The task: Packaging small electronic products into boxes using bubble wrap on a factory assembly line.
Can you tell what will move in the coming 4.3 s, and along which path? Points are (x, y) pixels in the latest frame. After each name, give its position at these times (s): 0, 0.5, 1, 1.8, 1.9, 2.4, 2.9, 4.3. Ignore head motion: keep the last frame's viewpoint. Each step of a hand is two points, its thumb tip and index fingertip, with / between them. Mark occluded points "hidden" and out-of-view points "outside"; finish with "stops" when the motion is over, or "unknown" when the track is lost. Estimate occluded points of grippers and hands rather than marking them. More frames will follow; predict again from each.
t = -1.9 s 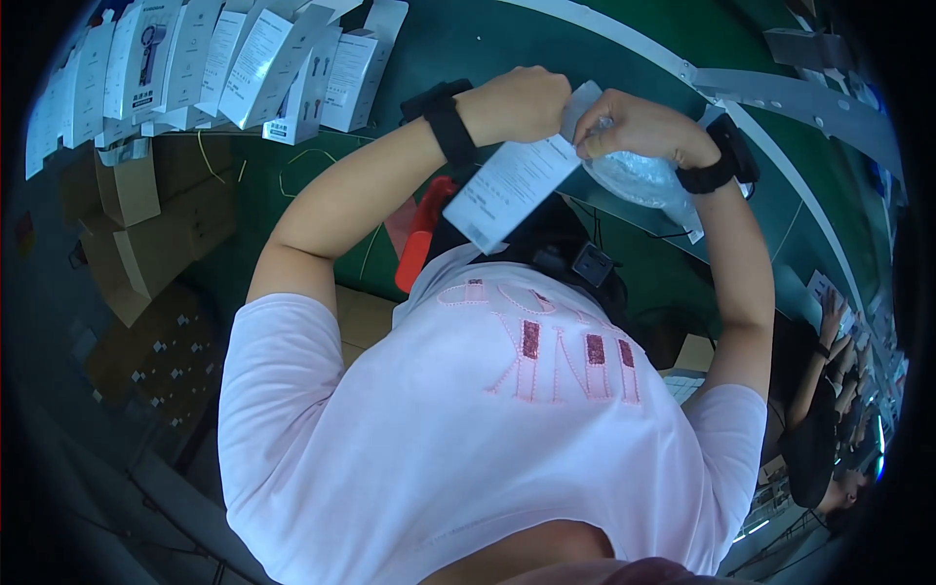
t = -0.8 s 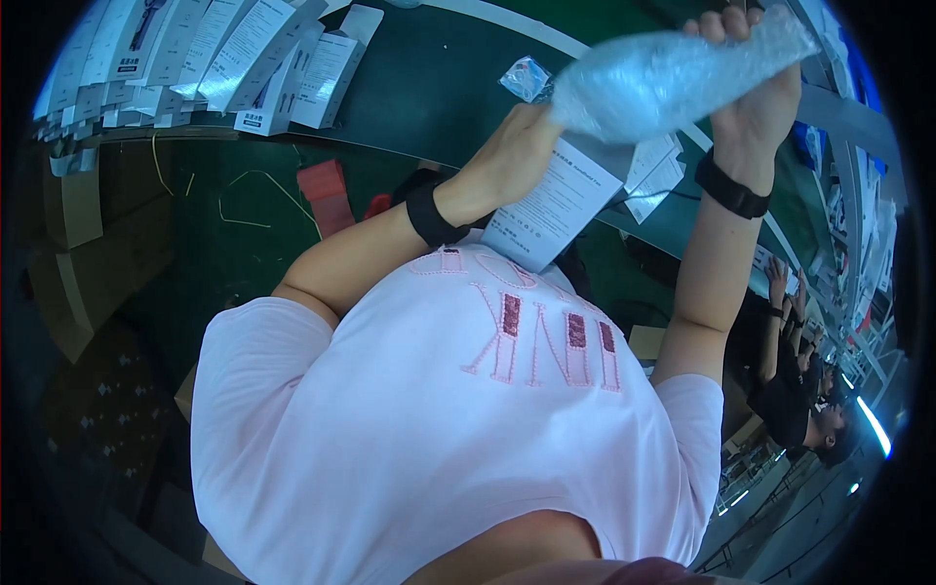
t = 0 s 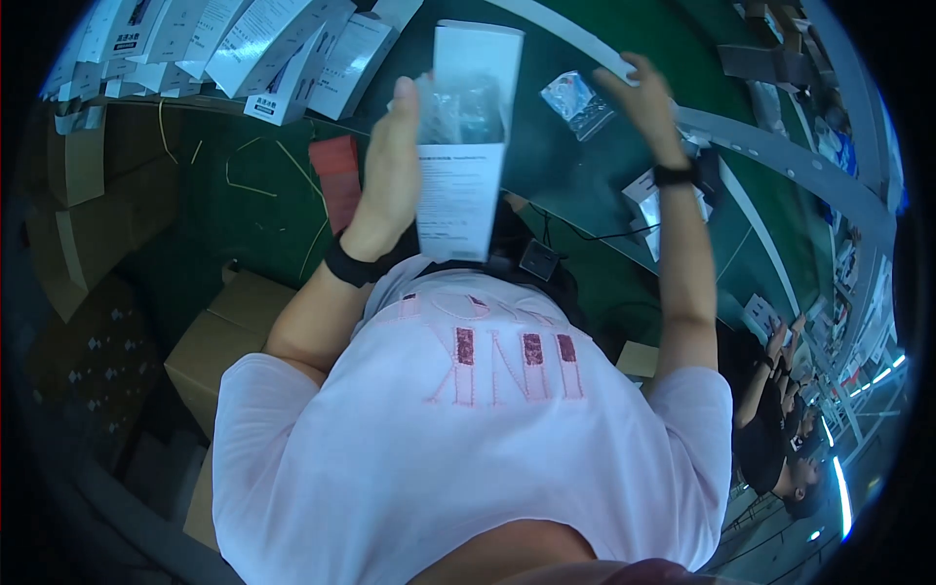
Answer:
white product box: (461, 183) (511, 215) (549, 246) (571, 251) (574, 252) (670, 257) (728, 256) (728, 256)
bubble-wrapped handheld fan: (462, 111) (540, 123) hidden hidden hidden hidden hidden hidden
small clear accessory bag: (576, 104) (621, 46) (603, 167) hidden hidden hidden hidden hidden
white product box: hidden hidden hidden hidden hidden (730, 32) (663, 32) (573, 156)
bubble-wrapped handheld fan: hidden hidden hidden hidden hidden (773, 93) hidden (878, 343)
small clear accessory bag: hidden hidden hidden hidden hidden hidden (682, 15) (585, 84)
left hand: (401, 81)/(463, 84) (481, 65)/(558, 114) (582, 214)/(592, 119) (601, 219)/(631, 161) (602, 222)/(634, 170) (720, 118)/(673, 23) (671, 29)/outside (579, 149)/(563, 66)
right hand: (594, 72)/(612, 62) (663, 29)/outside (646, 203)/(612, 166) (651, 231)/(644, 188) (631, 250)/(628, 206) (720, 262)/(716, 246) (746, 210)/(772, 223) (707, 232)/(737, 200)

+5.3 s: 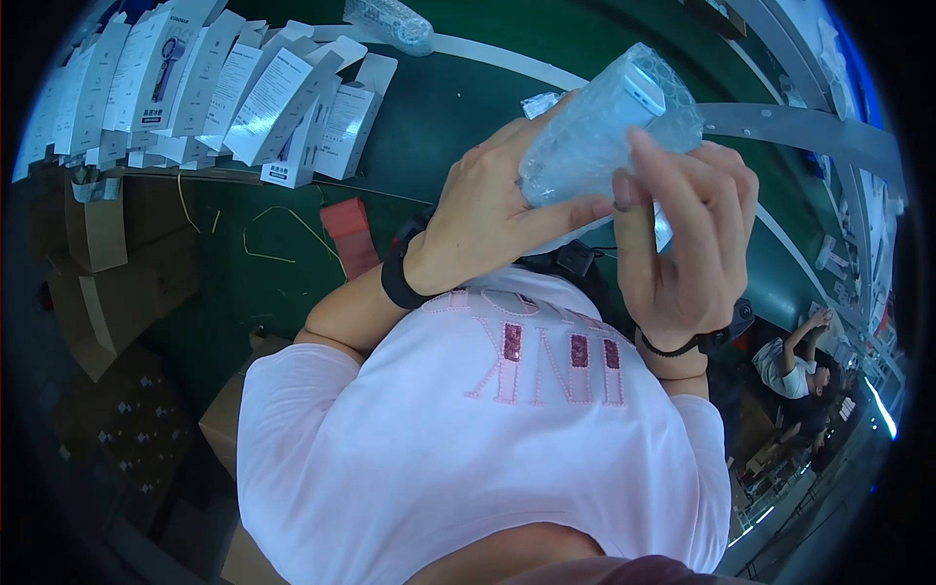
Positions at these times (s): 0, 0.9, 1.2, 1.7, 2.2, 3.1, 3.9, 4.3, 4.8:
white product box: hidden (579, 135) (579, 135) (579, 135) (579, 135) (579, 135) (576, 204) (504, 232) (454, 212)
bubble-wrapped handheld fan: (607, 135) (663, 184) (682, 185) (664, 199) (663, 204) (631, 172) (643, 117) (566, 140) (412, 164)
left hand: (600, 219)/(580, 111) (599, 251)/(610, 138) (600, 242)/(616, 133) (587, 247)/(616, 148) (582, 236)/(605, 138) (567, 207)/(544, 168) (561, 139)/(553, 150) (538, 166)/(555, 193) (427, 178)/(446, 167)
right hand: (629, 184)/(637, 148) (615, 313)/(700, 243) (635, 302)/(766, 235) (591, 260)/(641, 172) (578, 285)/(666, 158) (674, 188)/(675, 170) (749, 64)/(729, 60) (679, 42)/(641, 40) (570, 199)/(529, 199)

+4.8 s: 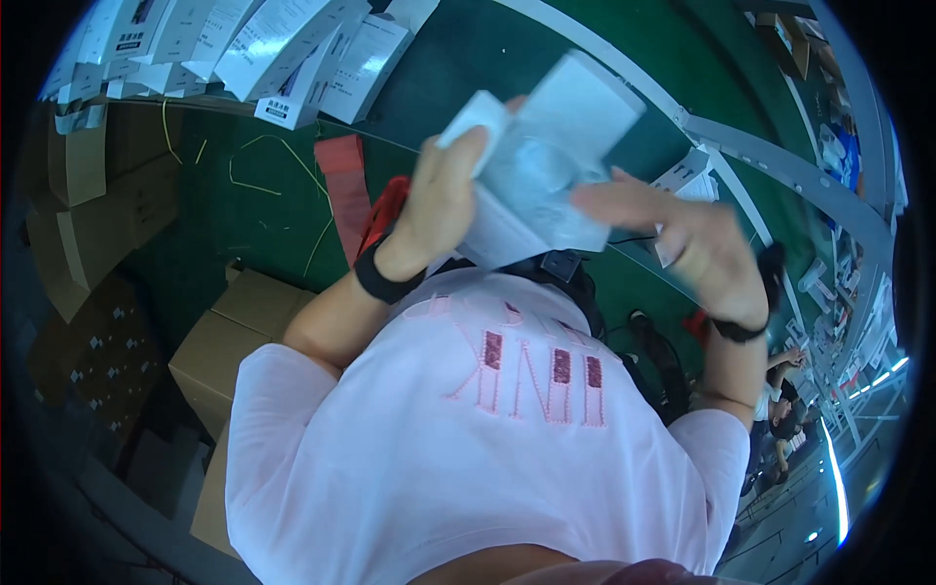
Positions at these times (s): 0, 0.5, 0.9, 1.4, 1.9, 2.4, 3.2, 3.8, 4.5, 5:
white product box: (725, 268) (725, 268) (725, 268) (725, 268) (725, 268) (725, 268) (727, 268) (758, 263) (750, 267) (750, 267)
white product box: (515, 205) (463, 172) (531, 334) (554, 373) (595, 346) (618, 319) (723, 299) (753, 288) stops
bubble-wrapped handheld fan: (537, 173) (490, 90) hidden hidden hidden hidden hidden hidden hidden hidden
small clear accessory bag: (609, 79) (605, 65) (614, 226) hidden hidden hidden hidden hidden hidden hidden
white product box: (679, 175) (679, 175) (679, 175) (679, 175) (679, 175) (679, 175) (679, 175) (679, 175) (679, 175) (626, 188)
white product box: (699, 195) (699, 195) (699, 195) (699, 195) (699, 195) (699, 195) (699, 195) (699, 195) (699, 195) (677, 259)
left hand: (474, 143)/(495, 133) (408, 75)/(466, 94) (565, 128)/(589, 214) (598, 305)/(627, 206) (593, 315)/(642, 265) (623, 290)/(658, 234) (704, 277)/(728, 245) (732, 270)/(751, 234) (660, 209)/(656, 157) (603, 214)/(593, 180)
right hand: (666, 242)/(601, 210) (609, 51)/(615, 50) (639, 185)/(687, 212) (620, 297)/(628, 277) (670, 284)/(683, 224) (667, 305)/(658, 272) (728, 319)/(721, 309) (774, 275)/(783, 276) (745, 257)/(764, 247) (667, 199)/(683, 190)

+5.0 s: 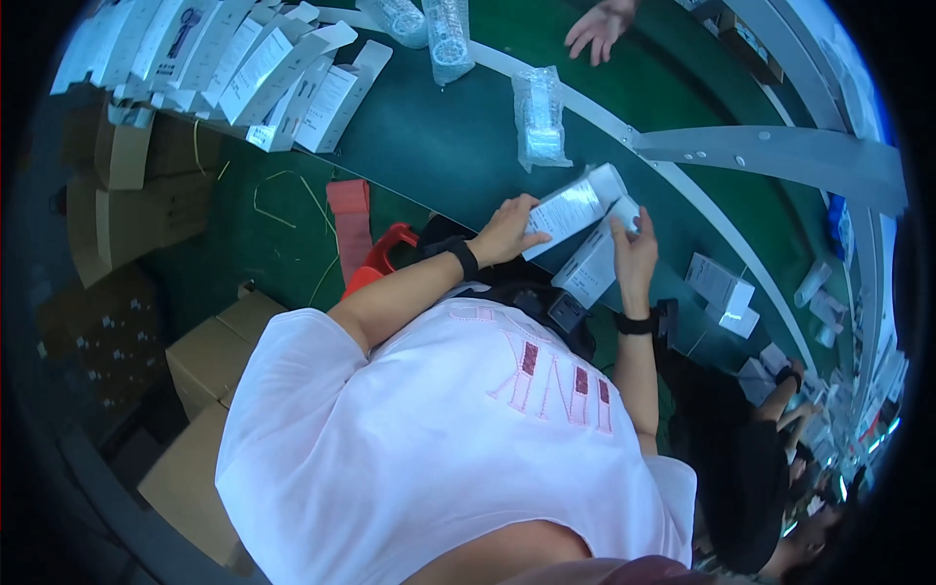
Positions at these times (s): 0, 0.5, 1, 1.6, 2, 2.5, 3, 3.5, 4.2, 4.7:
white product box: (567, 212) (588, 229) (570, 236) (550, 225) (550, 225) (550, 225) (552, 270) (497, 246) (435, 158) (442, 145)
white product box: (592, 263) (640, 245) stops
bubble-wrapped handheld fan: (540, 118) (540, 118) (540, 118) (520, 94) (494, 171) (645, 310) (683, 186) (589, 166) (436, 159) (490, 121)
small clear accessory bag: hidden hidden (600, 157) (600, 157) (600, 157) (600, 157) hidden hidden (593, 150) (670, 86)
left hand: (545, 241)/(535, 208) (586, 249)/(583, 217) (577, 223)/(578, 238) (535, 167)/(517, 86) (460, 252)/(538, 175) (577, 187)/(555, 173) (592, 203)/(569, 207) (521, 162)/(530, 196) (397, 136)/(422, 112) (429, 81)/(464, 71)
right hand: (613, 219)/(637, 211) (671, 212)/(688, 199) (568, 73)/(570, 48) (511, 139)/(515, 108) (522, 236)/(517, 184) (698, 309)/(697, 292) (767, 214)/(759, 184) (632, 142)/(623, 126) (587, 121)/(583, 116) (616, 56)/(623, 32)

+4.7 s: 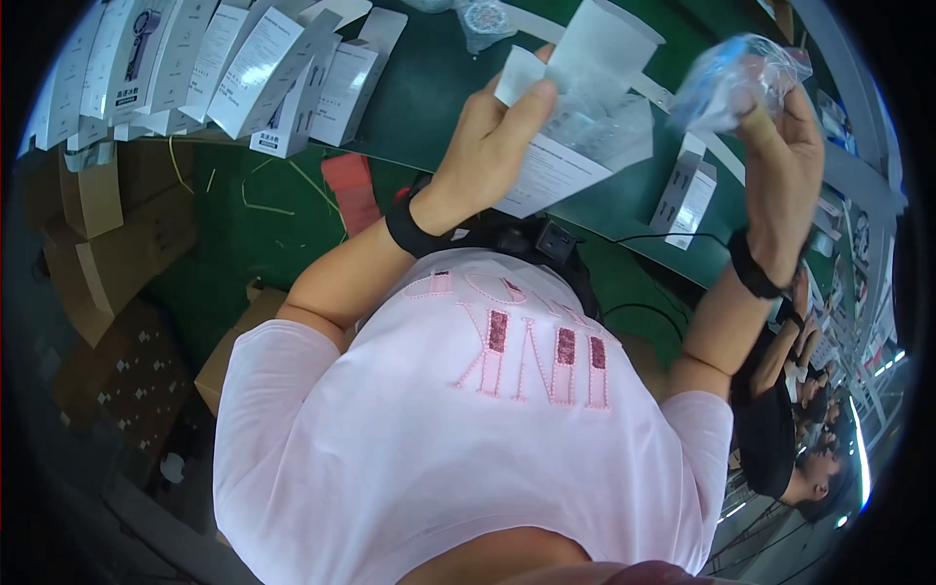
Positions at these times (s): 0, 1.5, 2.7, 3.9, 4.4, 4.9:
white product box: (559, 154) (619, 263) (718, 319) (753, 248) stops
white product box: (684, 199) (684, 199) (684, 199) (627, 167) (588, 167) (579, 179)
bubble-wrapped handheld fan: hidden hidden hidden (779, 144) (758, 125) (778, 175)
left hand: (548, 84)/(558, 61) (637, 256)/(645, 186) (715, 307)/(727, 288) (639, 121)/(647, 138) (590, 114)/(620, 144) (604, 192)/(576, 126)
right hand: (739, 92)/(740, 63) (675, 256)/(670, 219) (738, 317)/(738, 294) (722, 194)/(749, 181) (736, 126)/(765, 128) (796, 186)/(798, 167)

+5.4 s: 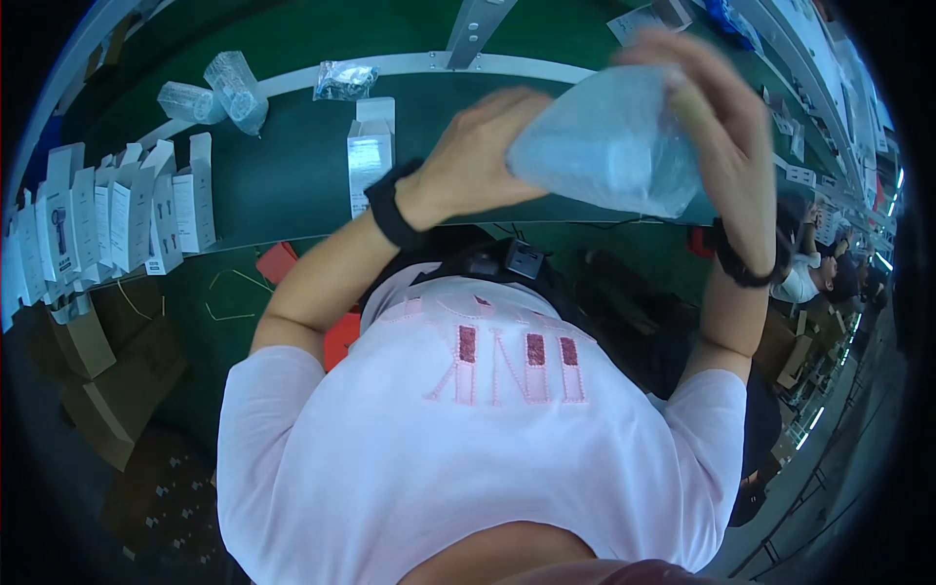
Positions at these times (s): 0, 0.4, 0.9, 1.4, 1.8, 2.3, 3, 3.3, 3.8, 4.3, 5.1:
white product box: (370, 165) (370, 165) (370, 165) (370, 165) (370, 165) (370, 165) (370, 165) (390, 174) (418, 235) (368, 242) (278, 186)
bubble-wrapped handheld fan: (611, 143) (625, 140) (584, 102) (312, 36) outside hidden hidden hidden hidden hidden hidden
bubble-wrapped handheld fan: (237, 92) (237, 92) (237, 92) (237, 92) (237, 92) (262, 80) (392, 127) (467, 101) (365, 75) (336, 155) (272, 113)
small clear accessory bag: (345, 80) (345, 80) (345, 80) (345, 80) (345, 80) (345, 80) (345, 80) (345, 80) (345, 80) (345, 80) outside
left hand: (555, 175)/(565, 112) (568, 213)/(566, 164) (558, 184)/(554, 132) (255, 155)/(218, 138) (272, 120)/(227, 123) (278, 155)/(252, 121) (358, 249)/(389, 158) (373, 119)/(361, 134) (357, 164)/(375, 186) (285, 162)/(333, 160) (203, 138)/(239, 112)
right hand: (684, 78)/(649, 51) (638, 238)/(617, 187) (628, 190)/(612, 131) (363, 13)/(358, 16) outside (237, 56)/(226, 24) (309, 131)/(360, 6) (495, 51)/(492, 42) outside (310, 153)/(315, 127) outside

